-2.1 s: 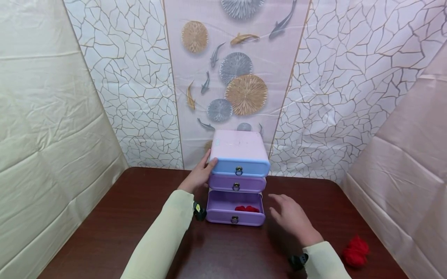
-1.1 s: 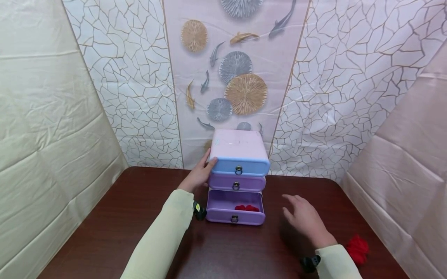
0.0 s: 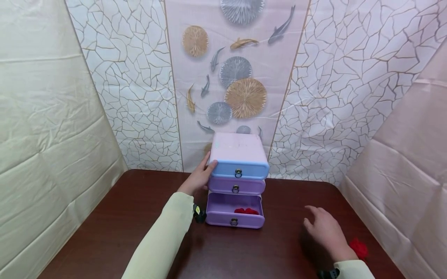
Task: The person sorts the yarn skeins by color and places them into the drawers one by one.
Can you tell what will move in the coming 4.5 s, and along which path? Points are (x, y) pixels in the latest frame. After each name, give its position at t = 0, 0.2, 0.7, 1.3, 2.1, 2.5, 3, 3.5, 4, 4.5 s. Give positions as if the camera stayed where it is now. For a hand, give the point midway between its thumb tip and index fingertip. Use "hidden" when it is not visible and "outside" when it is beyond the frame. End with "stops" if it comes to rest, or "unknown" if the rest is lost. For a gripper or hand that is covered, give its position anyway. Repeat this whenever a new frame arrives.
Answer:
red yarn skein: (359, 250) (359, 250) (359, 250) (359, 250) (359, 250) (346, 256) (345, 242) (332, 236) (322, 230) (308, 223)
right hand: (309, 212) (312, 214) (321, 218) (331, 221) (347, 230) (350, 245) (349, 246) unknown

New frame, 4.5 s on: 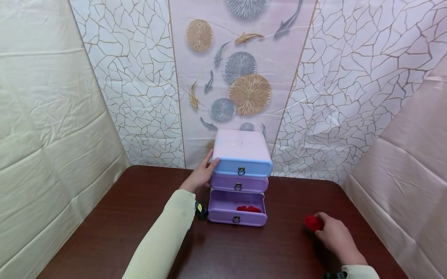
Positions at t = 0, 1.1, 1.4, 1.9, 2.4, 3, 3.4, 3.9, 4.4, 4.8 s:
red yarn skein: (314, 224) (288, 210) (282, 208) (271, 204) (261, 201) (252, 200) (247, 202) (248, 197) stops
right hand: (319, 222) (293, 210) (287, 207) (275, 203) (265, 200) (257, 199) (254, 200) (253, 207) (245, 218) (240, 222)

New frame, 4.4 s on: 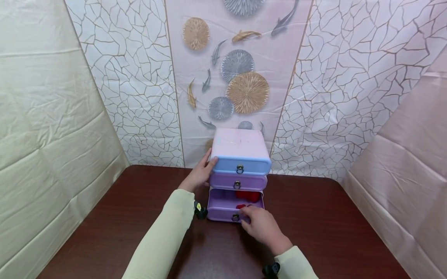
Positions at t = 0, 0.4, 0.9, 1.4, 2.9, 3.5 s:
purple plastic drawer with ring pull: (236, 207) (236, 207) (236, 206) (237, 205) (236, 197) (236, 195)
right hand: (244, 217) (239, 220) (237, 221) (239, 217) (237, 203) (237, 199)

